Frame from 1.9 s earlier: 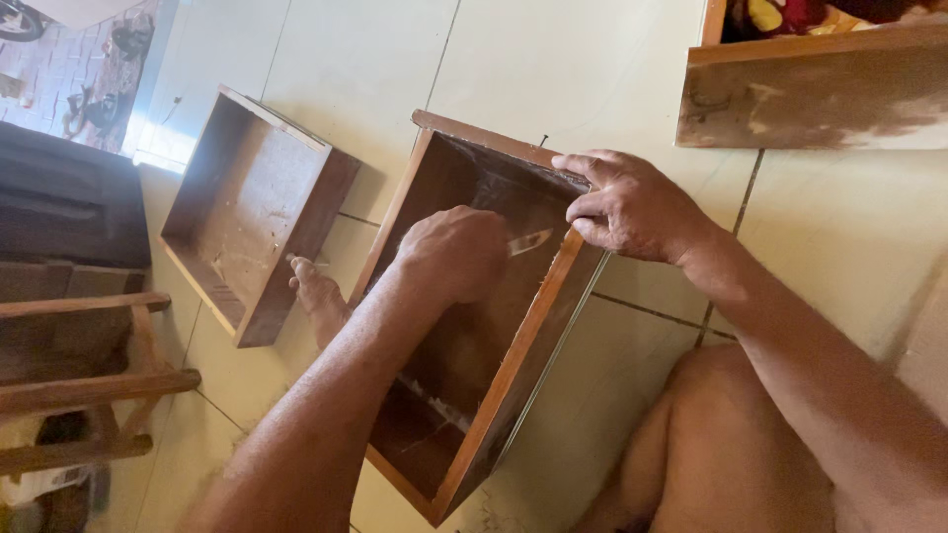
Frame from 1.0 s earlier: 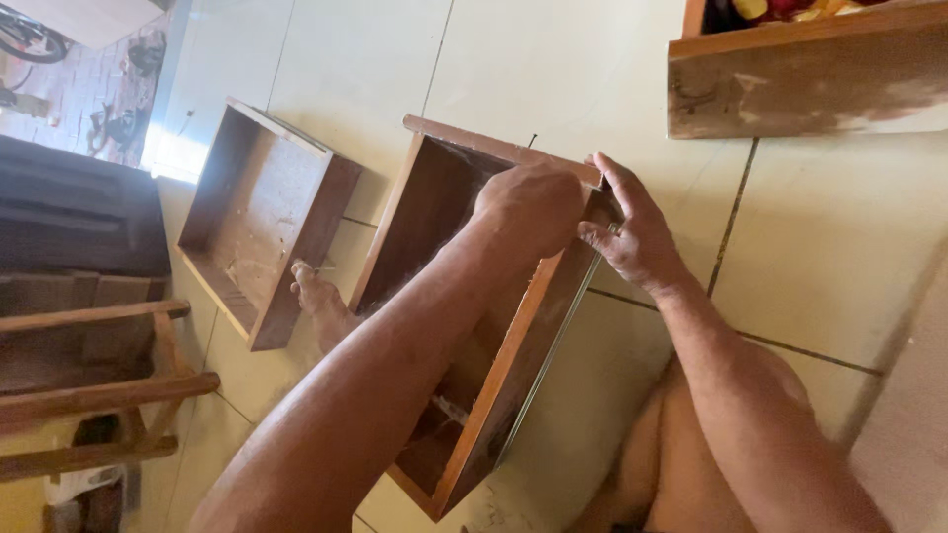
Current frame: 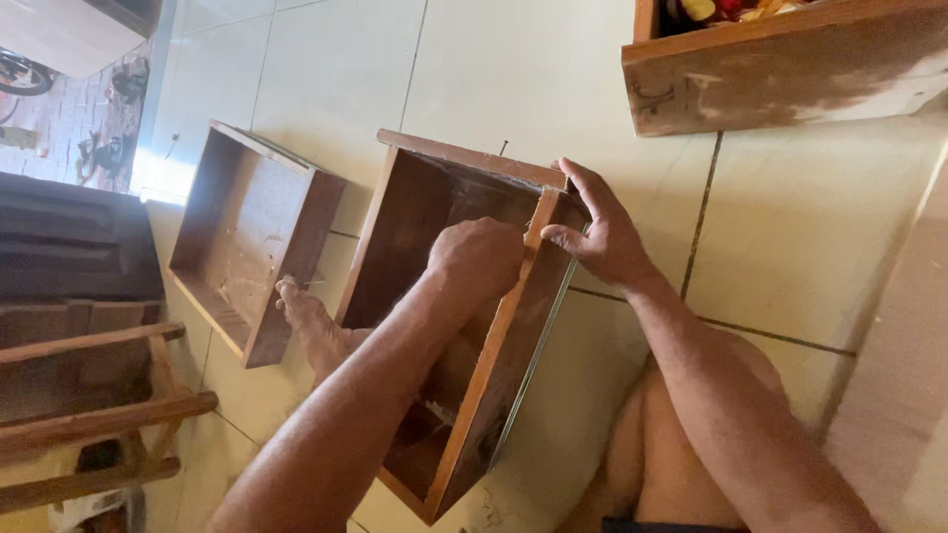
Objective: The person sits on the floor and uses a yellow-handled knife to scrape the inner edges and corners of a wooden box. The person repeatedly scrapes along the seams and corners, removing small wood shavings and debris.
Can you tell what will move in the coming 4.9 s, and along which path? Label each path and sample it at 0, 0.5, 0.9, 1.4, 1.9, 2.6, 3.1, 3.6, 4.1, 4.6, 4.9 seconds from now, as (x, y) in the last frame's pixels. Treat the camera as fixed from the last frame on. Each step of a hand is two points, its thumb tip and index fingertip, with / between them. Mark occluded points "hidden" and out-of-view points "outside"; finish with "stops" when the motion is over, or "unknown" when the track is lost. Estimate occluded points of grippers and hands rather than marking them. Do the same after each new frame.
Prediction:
yellow-handled knife: hidden (525, 226) (527, 240) (525, 259) (508, 289) (483, 343) (476, 372) (457, 394) (461, 405) (460, 387) (455, 414)
deep brown wooden drawer box: (449, 317) (452, 317) (455, 307) (450, 315) (452, 309) (447, 323) (457, 316) (454, 298) stops
left hand: (511, 263)/(513, 262) (507, 238)/(507, 242) (503, 277)/(508, 265) (498, 294)/(494, 298) (489, 319)/(486, 310) (474, 360)/(472, 344) (456, 390)/(468, 370) (449, 403)/(455, 391) (305, 298)/(296, 293) (304, 299)/(293, 288) (326, 304)/(289, 296)
right hand: (543, 229)/(568, 154) (540, 237)/(566, 162) (543, 241)/(569, 161) (537, 255)/(575, 165) (535, 260)/(580, 167) (535, 272)/(576, 175) (540, 268)/(585, 170) (544, 262)/(591, 168) (540, 259)/(585, 164) (541, 261)/(588, 168) (548, 261)/(593, 168)

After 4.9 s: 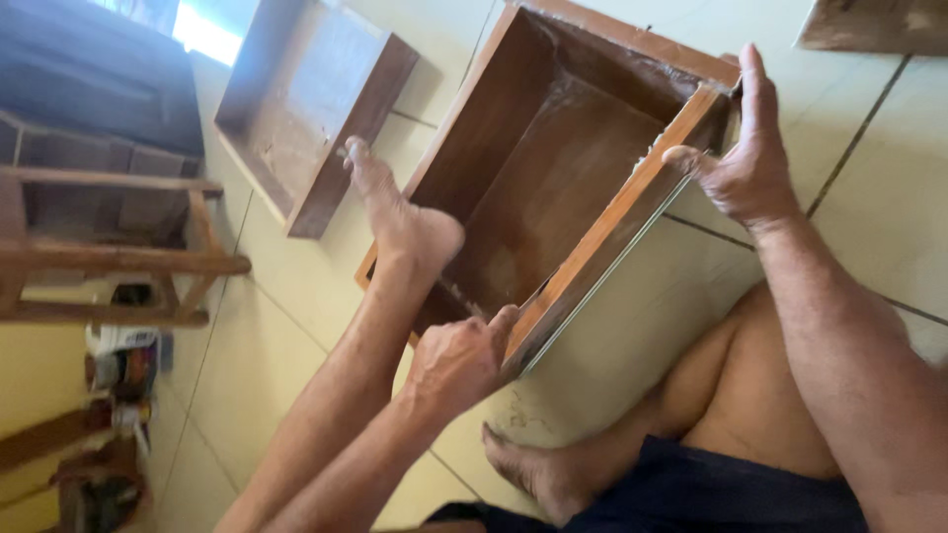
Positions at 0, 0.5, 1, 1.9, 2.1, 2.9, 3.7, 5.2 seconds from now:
yellow-handled knife: (518, 309) (488, 358) (460, 378) (455, 387) (452, 387) (544, 309) (669, 147) (617, 116)
deep brown wooden drawer box: (548, 185) (553, 200) (564, 181) (545, 212) (535, 212) (550, 176) (541, 199) (533, 193)
left hand: (411, 162)/(368, 148) (388, 169)/(371, 163) (380, 170)/(342, 145) (406, 182)/(380, 166) (403, 168)/(379, 165) (517, 274)/(526, 264) (671, 138)/(684, 132) (597, 109)/(603, 102)
right hand: (671, 163)/(765, 56) (672, 173)/(761, 66) (682, 165)/(771, 56) (613, 239)/(618, 182) (524, 363)/(517, 346) (650, 205)/(729, 113) (659, 187)/(771, 75) (678, 169)/(764, 79)

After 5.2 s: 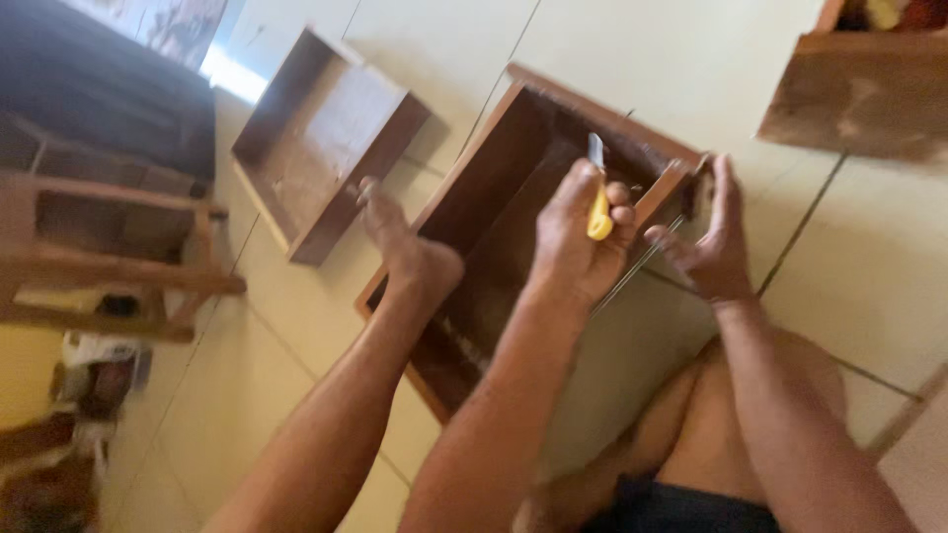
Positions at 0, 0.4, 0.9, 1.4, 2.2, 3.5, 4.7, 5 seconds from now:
yellow-handled knife: (598, 187) (390, 321) (386, 359) (446, 357) (449, 344) (527, 380) (452, 435) (444, 442)
deep brown wooden drawer box: (526, 244) (540, 250) (532, 258) (552, 244) (459, 252) (489, 295) (483, 286) (481, 293)
left hand: (582, 180)/(587, 175) (385, 318)/(372, 290) (403, 380)/(374, 345) (439, 363)/(438, 358) (463, 367)/(462, 361) (536, 406)/(536, 400) (461, 439)/(468, 431) (457, 448)/(464, 439)
right hand: (647, 232)/(713, 168) (497, 396)/(481, 368) (508, 367)/(514, 347) (539, 332)/(609, 301) (604, 351)/(599, 312) (607, 328)/(626, 252) (509, 454)/(510, 413) (499, 416)/(505, 407)

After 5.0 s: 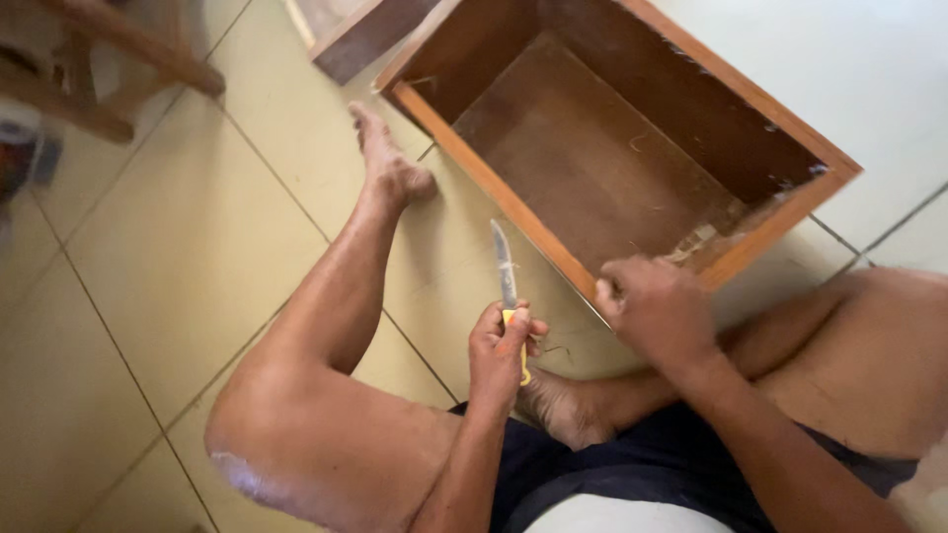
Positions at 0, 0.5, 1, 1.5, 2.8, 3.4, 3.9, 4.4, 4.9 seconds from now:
yellow-handled knife: (510, 303) (518, 298) (472, 256) (381, 144) (408, 101) (405, 93) (406, 84) (409, 88) (399, 83)
deep brown wooden drawer box: (610, 141) (619, 147) (594, 171) (606, 178) (593, 136) (591, 125) (592, 138) (594, 135) (592, 143)
left hand: (525, 312)/(530, 306) (530, 304)/(529, 291) (506, 260)/(491, 256) (381, 163)/(380, 153) (402, 102)/(395, 111) (402, 97)/(390, 91) (401, 91)/(385, 88) (406, 98)/(393, 96) (397, 85)/(382, 91)
right hand: (600, 288)/(609, 281) (600, 309)/(611, 285) (546, 363)/(546, 314) (485, 208)/(484, 182) (429, 152)/(450, 128) (438, 129)/(454, 110) (431, 132)/(450, 114) (424, 126)/(443, 101) (426, 125)/(444, 98)

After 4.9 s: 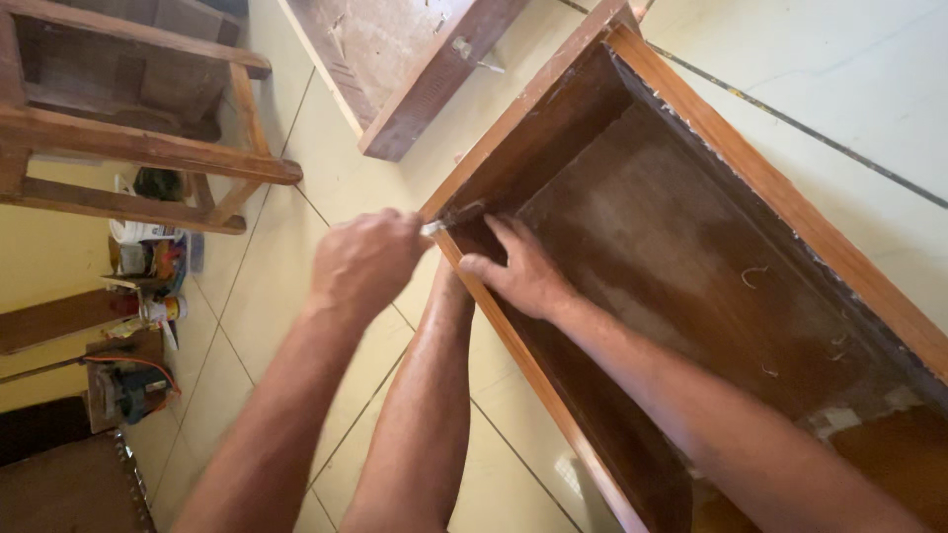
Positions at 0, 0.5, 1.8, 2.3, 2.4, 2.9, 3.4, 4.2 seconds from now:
yellow-handled knife: (427, 230) (416, 235) (459, 266) (463, 274) (473, 280) (466, 294) (478, 318) (499, 358)
deep brown wooden drawer box: (693, 278) (705, 282) (703, 294) (729, 308) (711, 303) (714, 305) (717, 321) (673, 336)
left hand: (424, 236)/(407, 241) (400, 236)/(408, 235) (440, 284)/(442, 286) (444, 288)/(442, 294) (460, 294)/(452, 299) (450, 311)/(442, 315) (467, 336)/(456, 343) (484, 367)/(492, 357)
right hand: (466, 260)/(487, 210) (491, 251)/(475, 213) (509, 262)/(480, 237) (500, 273)/(482, 246) (514, 274)/(488, 248) (519, 284)/(486, 256) (535, 305)/(493, 279) (554, 338)/(512, 317)

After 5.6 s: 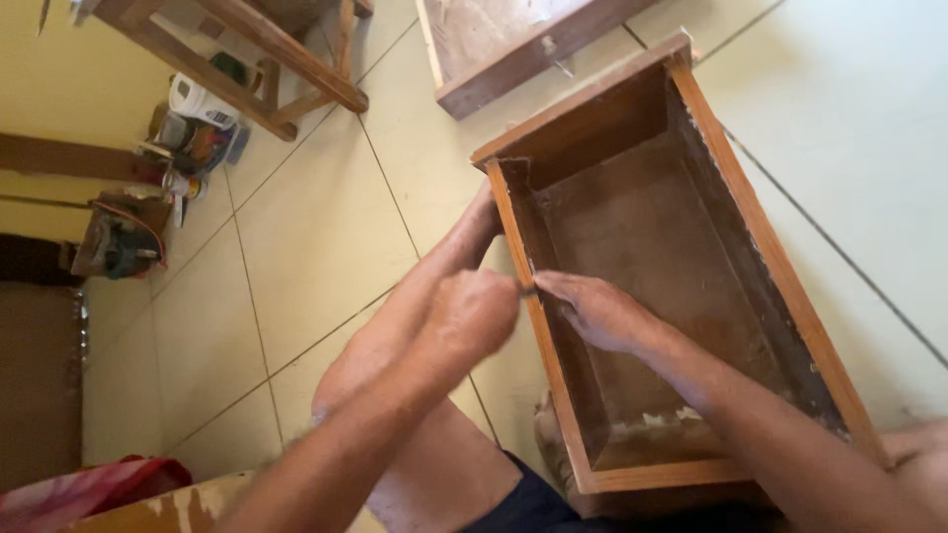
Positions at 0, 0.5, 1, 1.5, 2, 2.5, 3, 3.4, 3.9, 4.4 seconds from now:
yellow-handled knife: (518, 290) (521, 326) (540, 381) (552, 399) (544, 406) (541, 421) (543, 423) (565, 468) (569, 474) (574, 481)
deep brown wooden drawer box: (659, 281) (641, 296) (637, 310) (638, 301) (633, 295) (625, 286) (633, 287) (626, 301) (631, 289) (638, 292)
left hand: (501, 310)/(504, 313) (511, 341)/(512, 347) (522, 398)/(521, 402) (533, 417)/(530, 417) (520, 423)/(522, 421) (520, 437)/(519, 431) (523, 456)/(526, 453) (549, 484)/(550, 476) (548, 497)/(545, 496) (545, 498)/(542, 487)
right hand: (570, 313)/(541, 282) (573, 352)/(541, 316) (590, 392)/(549, 356) (575, 393)/(563, 379) (579, 401)/(559, 390) (582, 416)/(554, 390) (593, 428)/(572, 420) (615, 460)/(610, 456) (605, 459)/(609, 461) (617, 444)/(598, 430)

